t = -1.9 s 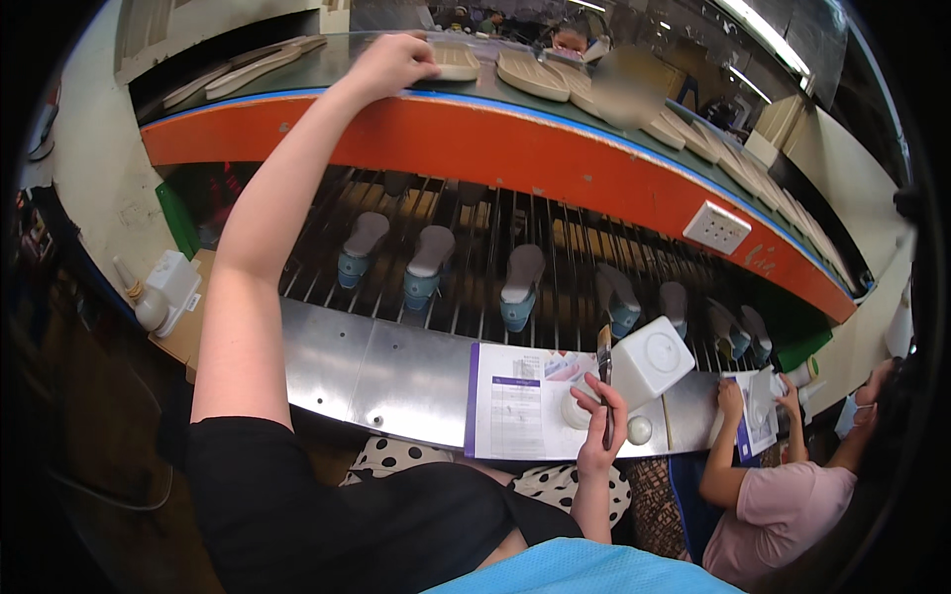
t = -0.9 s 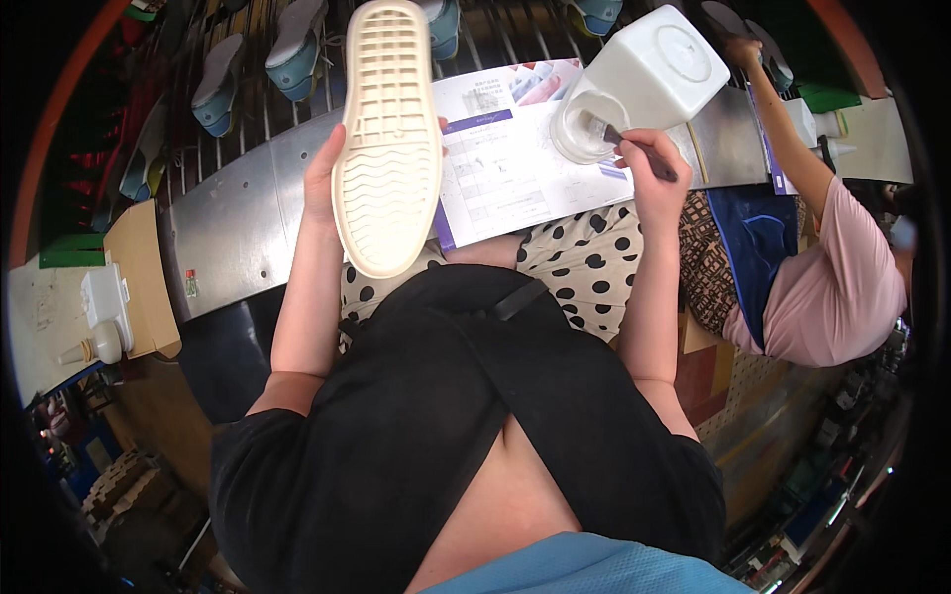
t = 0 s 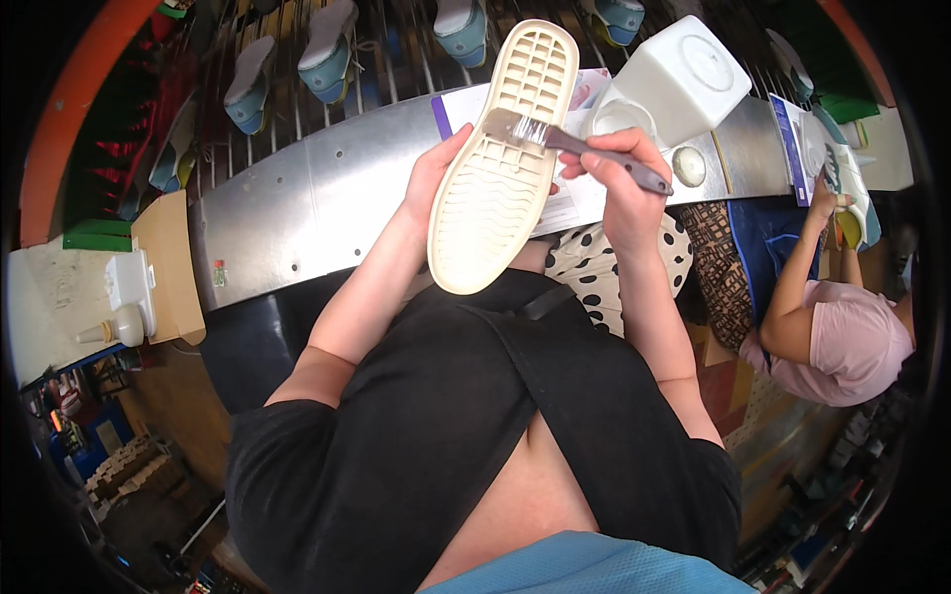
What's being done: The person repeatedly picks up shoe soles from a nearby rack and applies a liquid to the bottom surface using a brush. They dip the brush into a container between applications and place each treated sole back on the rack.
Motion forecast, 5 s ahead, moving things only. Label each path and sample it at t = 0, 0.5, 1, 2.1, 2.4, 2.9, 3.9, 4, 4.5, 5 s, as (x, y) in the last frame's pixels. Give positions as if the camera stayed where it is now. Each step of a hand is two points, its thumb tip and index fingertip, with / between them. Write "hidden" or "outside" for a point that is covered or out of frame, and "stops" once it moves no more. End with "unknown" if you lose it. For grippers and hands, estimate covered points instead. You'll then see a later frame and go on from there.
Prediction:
flat brush with dark handle: (574, 146) (554, 159) (598, 80) (488, 239) (547, 132) (656, 153) (569, 174) (567, 153) (642, 105) (532, 173)
cream rubber shoe sole: (505, 156) (495, 154) (492, 143) (447, 108) (463, 102) (412, 132) (508, 152) (514, 153) (514, 148) (486, 134)
left hand: (468, 125)/(529, 135) (454, 124)/(515, 129) (446, 111)/(517, 107) (398, 72)/(484, 60) (408, 79)/(481, 71) (388, 176)/(411, 104) (451, 111)/(521, 123) (452, 114)/(526, 128) (442, 134)/(517, 141) (422, 96)/(503, 102)
right hand: (597, 154)/(594, 140) (557, 171)/(561, 161) (584, 104)/(585, 87) (489, 256)/(482, 250) (568, 149)/(565, 137) (655, 154)/(654, 146) (584, 189)/(587, 167) (577, 170)/(583, 150) (631, 100)/(642, 95) (535, 193)/(539, 175)

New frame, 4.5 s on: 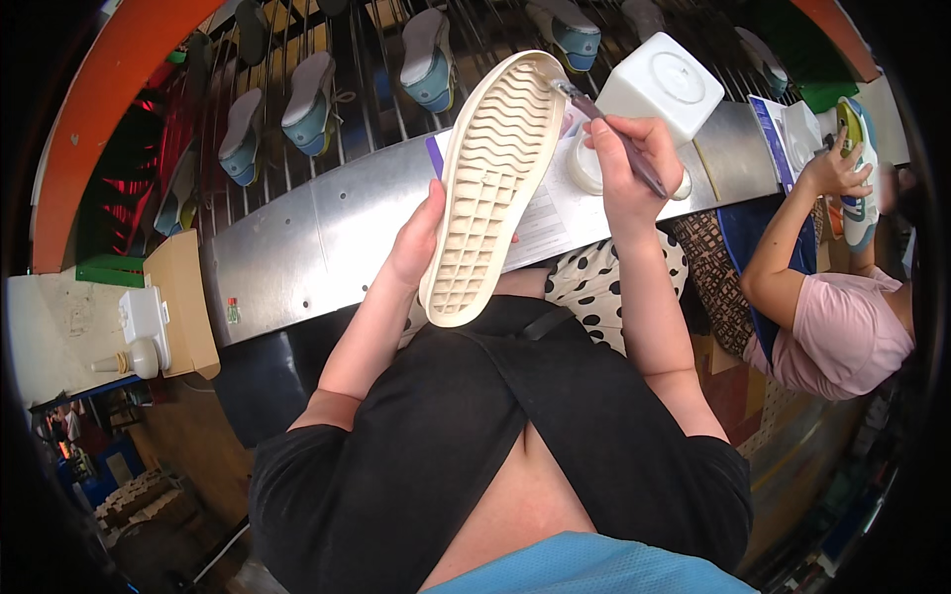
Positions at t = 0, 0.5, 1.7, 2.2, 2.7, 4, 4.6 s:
flat brush with dark handle: (606, 131) (507, 208) (583, 122) (482, 198) (473, 254) (641, 159) (655, 165)
cream rubber shoe sole: (492, 186) (467, 173) (477, 186) (465, 177) (419, 158) (34, 227) hidden
left hand: (426, 177)/(497, 177) (406, 142)/(480, 142) (420, 161)/(492, 162) (402, 153)/(472, 149) (369, 128)/(436, 116) (82, 429)/(34, 281) unknown
right hand: (596, 127)/(606, 121) (510, 226)/(513, 209) (579, 128)/(575, 120) (491, 217)/(484, 207) (489, 274)/(477, 272) (662, 182)/(664, 167) (675, 191)/(677, 176)

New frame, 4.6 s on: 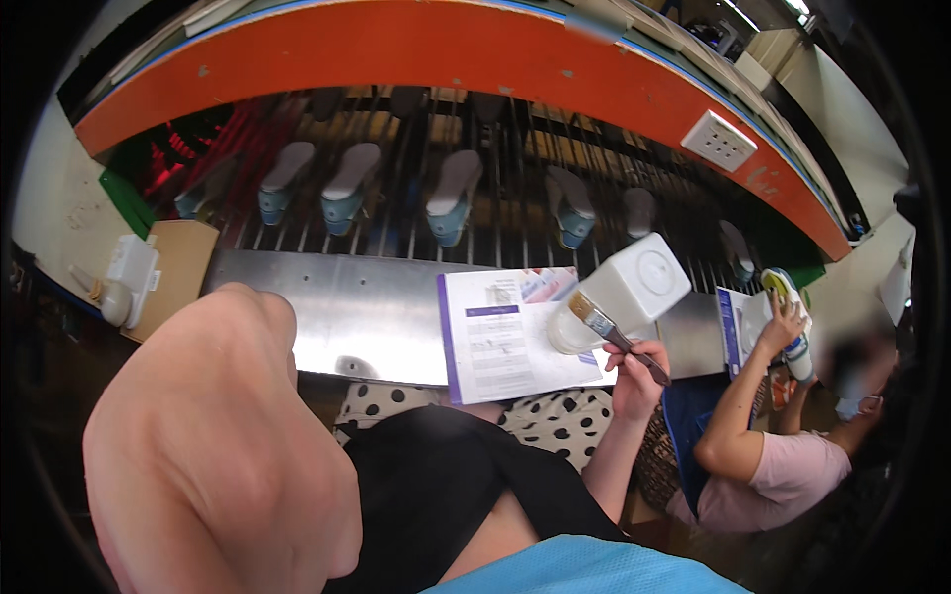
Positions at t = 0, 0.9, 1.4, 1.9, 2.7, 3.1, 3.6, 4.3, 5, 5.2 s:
flat brush with dark handle: (618, 339) (614, 343) (615, 344) (627, 353) (612, 347) (601, 331) (551, 315) (488, 375) (483, 345) (502, 326)
cream rubber shoe sole: hidden hidden outside (310, 33) (491, 301) (496, 305) (510, 310) (490, 289) stops
left hand: (184, 571)/outside (128, 458)/(204, 534) outside (267, 64)/(263, 29) (450, 278)/(502, 287) (458, 274)/(509, 287) (469, 279)/(519, 293) (452, 263)/(503, 269) stops
right hand: (628, 360)/(633, 349) (626, 365)/(630, 354) (633, 356)/(624, 345) (633, 353)/(629, 349) (611, 362)/(618, 356) (627, 358)/(623, 350) (554, 328)/(562, 319) (490, 382)/(492, 376) (494, 357)/(494, 350) (499, 347)/(497, 338)

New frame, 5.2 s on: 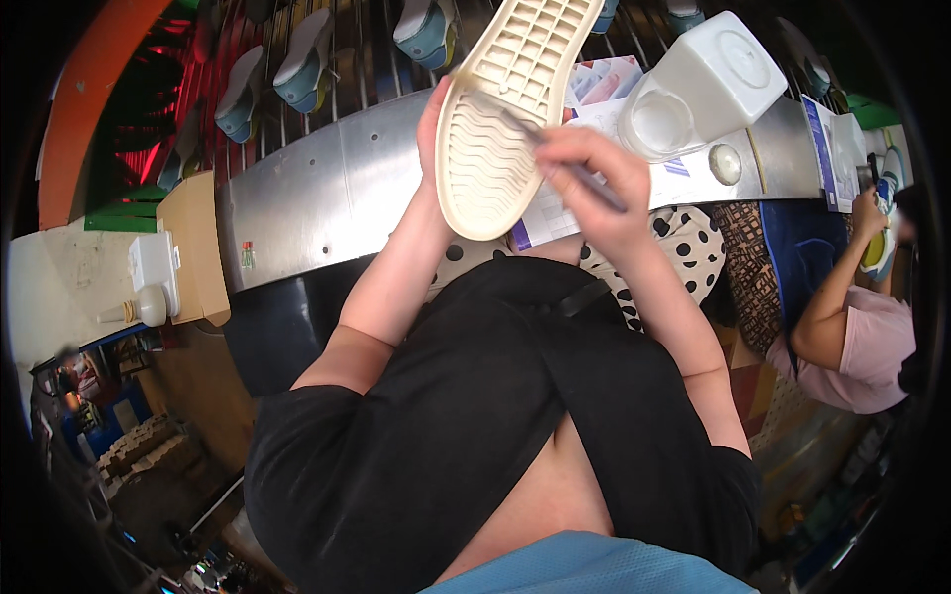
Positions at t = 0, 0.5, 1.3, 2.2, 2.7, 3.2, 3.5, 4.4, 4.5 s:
flat brush with dark handle: (542, 144) (508, 228) (477, 172) (682, 148) (693, 145) (620, 111) (664, 69) (560, 148) (546, 171)
cream rubber shoe sole: (513, 92) (485, 94) (523, 113) (443, 85) (516, 111) (540, 127) (543, 134) (512, 93) (500, 82)
left hand: (442, 80)/(519, 65) (420, 62)/(509, 51) (491, 69)/(532, 74) (383, 88)/(441, 52) (475, 89)/(536, 98) (487, 103)/(553, 120) (487, 121)/(553, 138) (463, 75)/(528, 78) (453, 65)/(520, 65)
right hand: (545, 175)/(538, 163) (535, 237)/(524, 233) (476, 244)/(464, 213) (684, 149)/(679, 142) (717, 169)/(705, 160) (630, 123)/(626, 107) (662, 75)/(666, 66) (562, 162)/(569, 153) (550, 183)/(556, 174)

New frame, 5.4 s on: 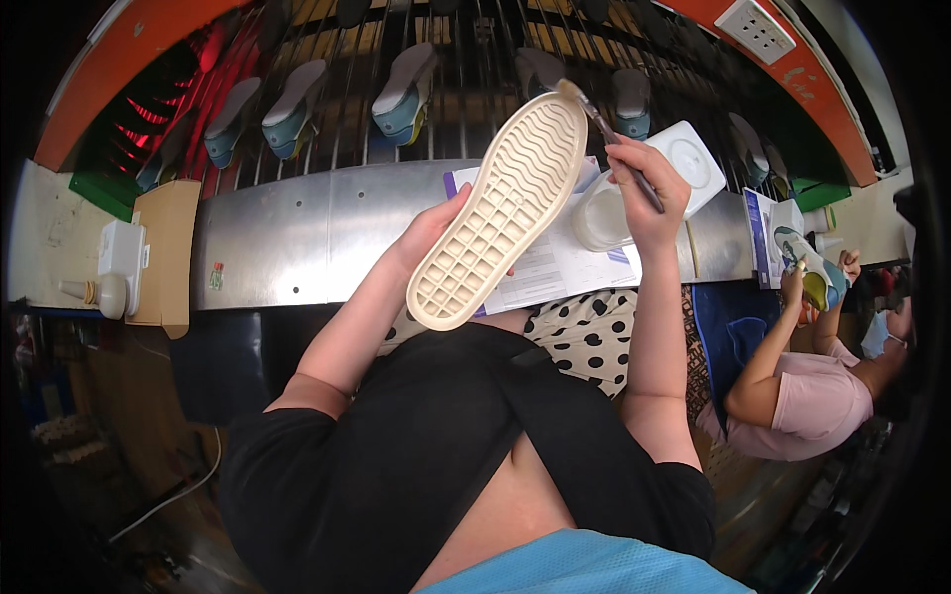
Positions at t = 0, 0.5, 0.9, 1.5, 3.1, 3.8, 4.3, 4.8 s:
flat brush with dark handle: (612, 143) (543, 184) (530, 202) (487, 285) (647, 237) (654, 255) (639, 244) (642, 239)
cream rubber shoe sole: (502, 208) (495, 210) (480, 185) (480, 168) hidden hidden hidden hidden
cream rubber shoe sole: hidden hidden hidden hidden outside (410, 100) (492, 200) (514, 215)
left hand: (464, 181)/(516, 200) (460, 184)/(514, 199) (444, 161)/(500, 173) (446, 135)/(488, 153) outside (427, 152)/(437, 102) (455, 186)/(497, 194) (488, 191)/(533, 200)
right hand: (614, 163)/(612, 150) (552, 198)/(551, 186) (522, 230)/(520, 222) (510, 304)/(494, 301) (666, 262)/(666, 251) (653, 260)/(660, 251) (631, 244)/(634, 237) (657, 261)/(649, 251)

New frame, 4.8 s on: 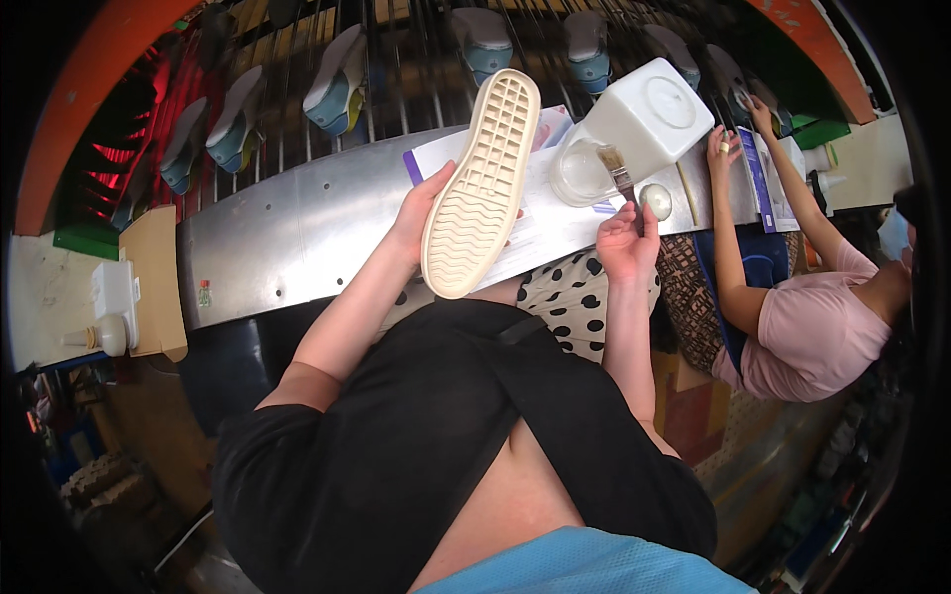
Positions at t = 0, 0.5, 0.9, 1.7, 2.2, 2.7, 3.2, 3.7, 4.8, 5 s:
flat brush with dark handle: (626, 187) (543, 192) (603, 132) (580, 107) (488, 193) (462, 270) (603, 145) (630, 185) (555, 137) (588, 117)
cream rubber shoe sole: (481, 181) (488, 181) (497, 193) (483, 166) (466, 145) (441, 128) (432, 154) (443, 150) (493, 181) (494, 182)
left hand: (449, 162)/(499, 163) (453, 159)/(511, 162) (458, 175)/(510, 185) (439, 144)/(506, 144) (418, 130)/(482, 116) (398, 108)/(471, 97) (393, 149)/(436, 130) (386, 146)/(446, 127) (442, 154)/(505, 162) (439, 163)/(500, 169)
right hand: (645, 208)/(635, 199) (555, 205)/(559, 195) (607, 140)/(608, 132) (567, 134)/(565, 122) (495, 219)/(493, 210) (479, 282)/(473, 275) (615, 162)/(616, 150) (627, 189)/(627, 183) (564, 153)/(569, 143) (580, 121)/(589, 116)

